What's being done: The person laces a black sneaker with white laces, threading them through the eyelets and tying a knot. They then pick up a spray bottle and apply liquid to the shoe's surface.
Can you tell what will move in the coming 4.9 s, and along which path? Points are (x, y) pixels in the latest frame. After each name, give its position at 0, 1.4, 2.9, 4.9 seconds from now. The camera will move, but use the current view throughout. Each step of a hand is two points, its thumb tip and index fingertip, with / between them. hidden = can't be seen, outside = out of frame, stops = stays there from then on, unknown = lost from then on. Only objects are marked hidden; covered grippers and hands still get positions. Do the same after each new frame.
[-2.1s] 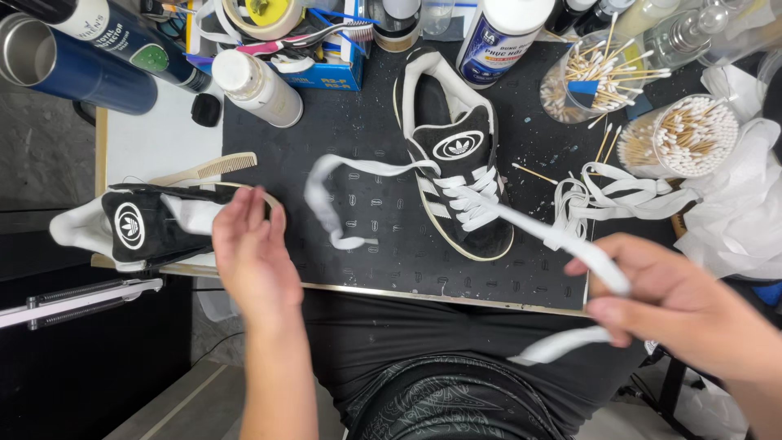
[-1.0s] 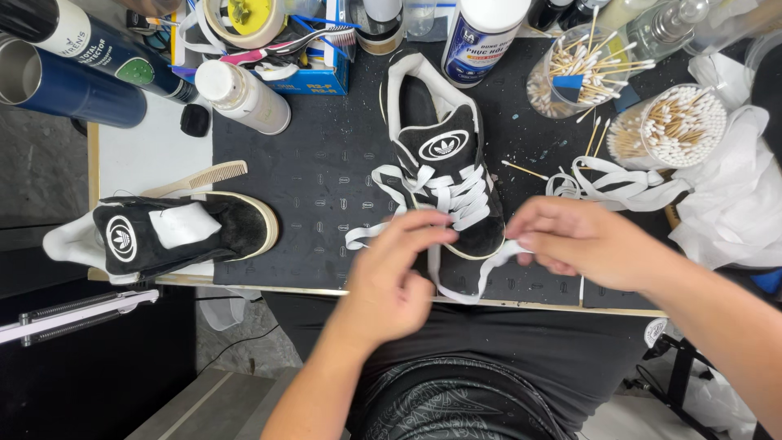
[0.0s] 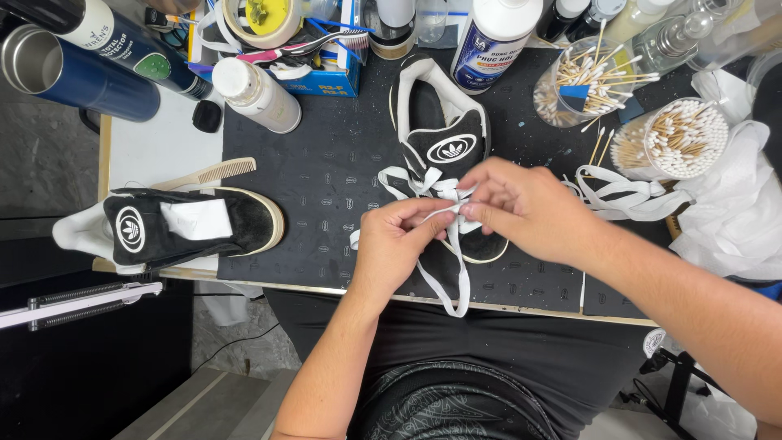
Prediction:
left hand: (449, 216)/(451, 204) (450, 182)/(432, 194) (458, 202)/(461, 80) (472, 176)/(497, 98)
right hand: (470, 209)/(466, 192) (474, 188)/(447, 136) (473, 190)/(474, 168) (749, 163)/(757, 145)

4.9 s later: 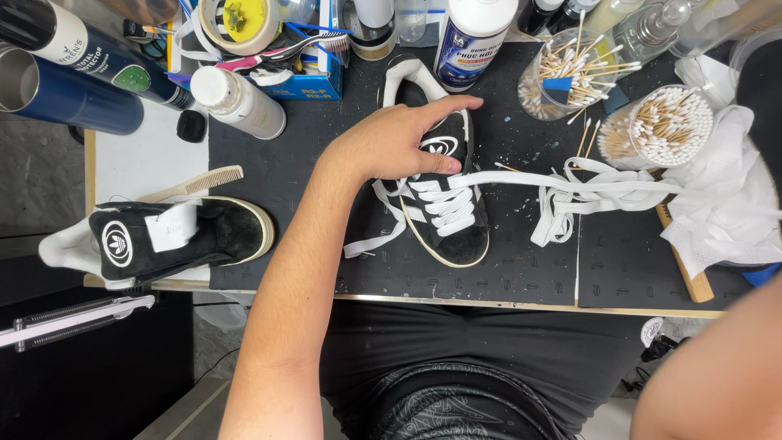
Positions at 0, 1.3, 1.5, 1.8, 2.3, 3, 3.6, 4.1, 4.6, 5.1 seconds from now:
black sneaker with white stripes: (436, 161) (450, 170) (451, 169) (453, 170) (452, 171) (445, 169) (444, 166) (437, 166) (441, 168) (447, 163)
flat white shoelace: (452, 196) (487, 206) (481, 208) (476, 203) (475, 203) (461, 197) (449, 193) (445, 199) (450, 203) (458, 201)
left hand: (460, 175)/(482, 98) (491, 191)/(486, 184) (487, 184)/(481, 172) (467, 175)/(470, 158) (469, 177)/(472, 156) (357, 150)/(358, 147) (52, 200)/(64, 204) (430, 209)/(415, 180) (449, 194)/(428, 176) (447, 178)/(435, 166)
right hand: (735, 152)/(743, 134) (509, 162)/(509, 150) (495, 185)/(491, 175) (501, 168)/(497, 158) (488, 173)/(491, 163) (483, 155)/(474, 145) (479, 155)/(471, 150) (484, 191)/(464, 180) (475, 180)/(479, 174) (483, 170)/(487, 159)

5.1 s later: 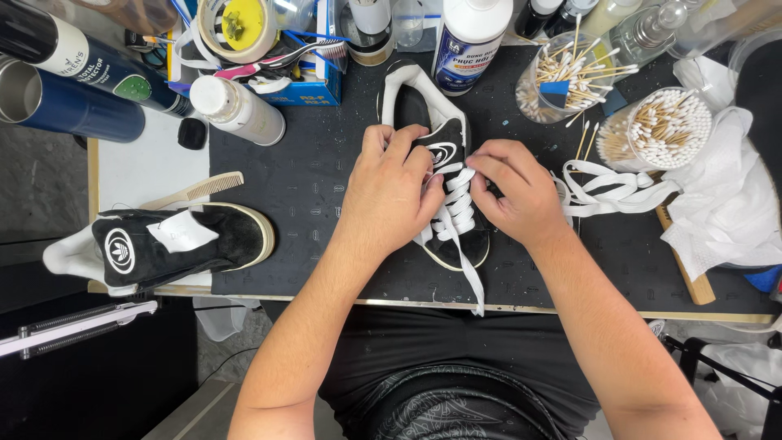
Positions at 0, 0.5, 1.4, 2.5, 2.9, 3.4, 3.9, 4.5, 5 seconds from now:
black sneaker with white stripes: (437, 165) (439, 164) (440, 163) (433, 175) (435, 176) (426, 176) stops
flat white shoelace: (450, 203) (447, 200) (454, 194) (439, 208) (447, 214) (453, 209) (435, 220) (423, 211) (427, 207)
left hand: (438, 180)/(425, 169) (432, 152)/(424, 152) (408, 125)/(428, 124) (367, 195)/(349, 174) (446, 194)/(452, 169) (446, 202)/(437, 194) (436, 196)/(425, 209) (370, 164)/(370, 196) (356, 170)/(357, 187)
right hand: (474, 171)/(478, 161) (473, 165)/(480, 161) (441, 215)/(482, 159) (480, 228)/(481, 221) (473, 190)/(466, 166) (464, 187)/(459, 175) (465, 195)/(481, 162) (480, 210)/(471, 195) (489, 174)/(491, 183)

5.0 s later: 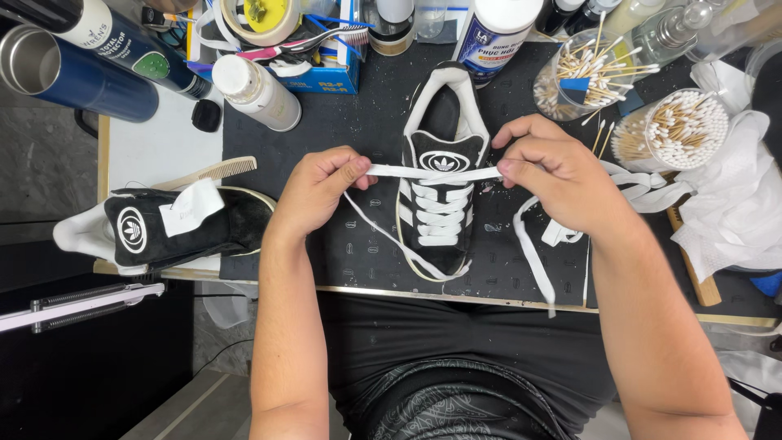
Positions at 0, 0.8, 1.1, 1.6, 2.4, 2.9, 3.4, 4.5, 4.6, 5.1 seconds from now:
black sneaker with white stripes: (442, 172) (442, 173) (439, 173) (443, 173) (443, 176) (445, 173) (458, 173) (473, 173) stops
flat white shoelace: (441, 199) (437, 213) (437, 217) (430, 214) (444, 209) (447, 206) (458, 205) (471, 219) (470, 218) (457, 234)
left hand: (370, 159)/(369, 177) (406, 175)/(410, 156) (416, 187)/(420, 159) (415, 192)/(412, 169) (449, 223)/(423, 198) (416, 185)/(420, 199) (404, 192)/(399, 217) (368, 171)/(382, 172) (375, 167)/(400, 169) (437, 201)/(417, 196)
right hand: (505, 168)/(507, 177) (441, 192)/(432, 180) (430, 197)/(427, 188) (427, 196)/(428, 181) (461, 202)/(463, 166) (479, 198)/(490, 174) (475, 195)/(484, 160) (495, 216)/(480, 201) (498, 220)/(479, 199) (471, 203)/(467, 190)

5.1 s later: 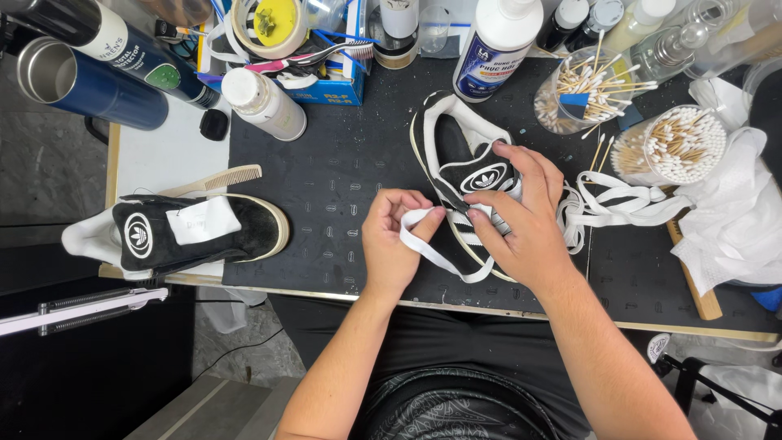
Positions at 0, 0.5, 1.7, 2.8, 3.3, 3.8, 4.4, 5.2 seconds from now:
flat white shoelace: (459, 244) (460, 244) (453, 238) (479, 219) (499, 206) (466, 212) stops
left hand: (440, 211)/(421, 206) (448, 209)/(435, 199) (444, 209)/(432, 184) (447, 209)/(447, 185) (425, 186)/(457, 185) (417, 181)/(425, 183) (445, 214)/(437, 202) (439, 209)/(434, 195)
right hand: (473, 214)/(470, 201) (471, 214)/(470, 200) (462, 222)/(458, 203) (494, 188)/(497, 179) (678, 140)/(681, 139) outside (528, 207)/(538, 182) (514, 179)/(524, 175)

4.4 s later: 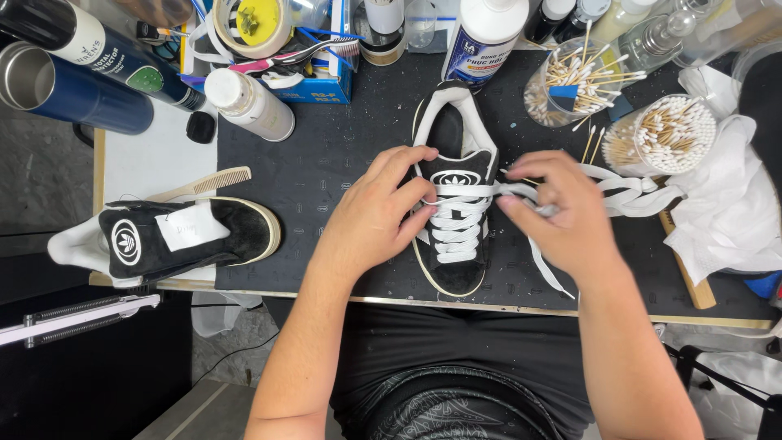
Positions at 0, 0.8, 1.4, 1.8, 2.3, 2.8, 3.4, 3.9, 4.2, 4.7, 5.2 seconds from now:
black sneaker with white stripes: (455, 188) (454, 187) (449, 195) (445, 200) (439, 185) stops
left hand: (433, 212)/(424, 201) (427, 207)/(421, 193) (432, 216)/(420, 200) (427, 227)/(421, 212) (414, 201)/(402, 190) (415, 202)/(397, 194) (418, 175)/(423, 152) (448, 191)/(445, 153) (370, 173)/(381, 181) (303, 225)/(284, 206) (449, 216)/(451, 197)
right hand: (516, 202)/(525, 177) (501, 174)/(510, 170) (471, 187)/(482, 175) (468, 186)/(482, 177) (482, 179)/(492, 174) (500, 163)/(508, 162) (508, 159)/(518, 160) (493, 181)/(510, 168) (527, 221)/(539, 199) (542, 280)/(553, 274) (699, 246)/(704, 251)

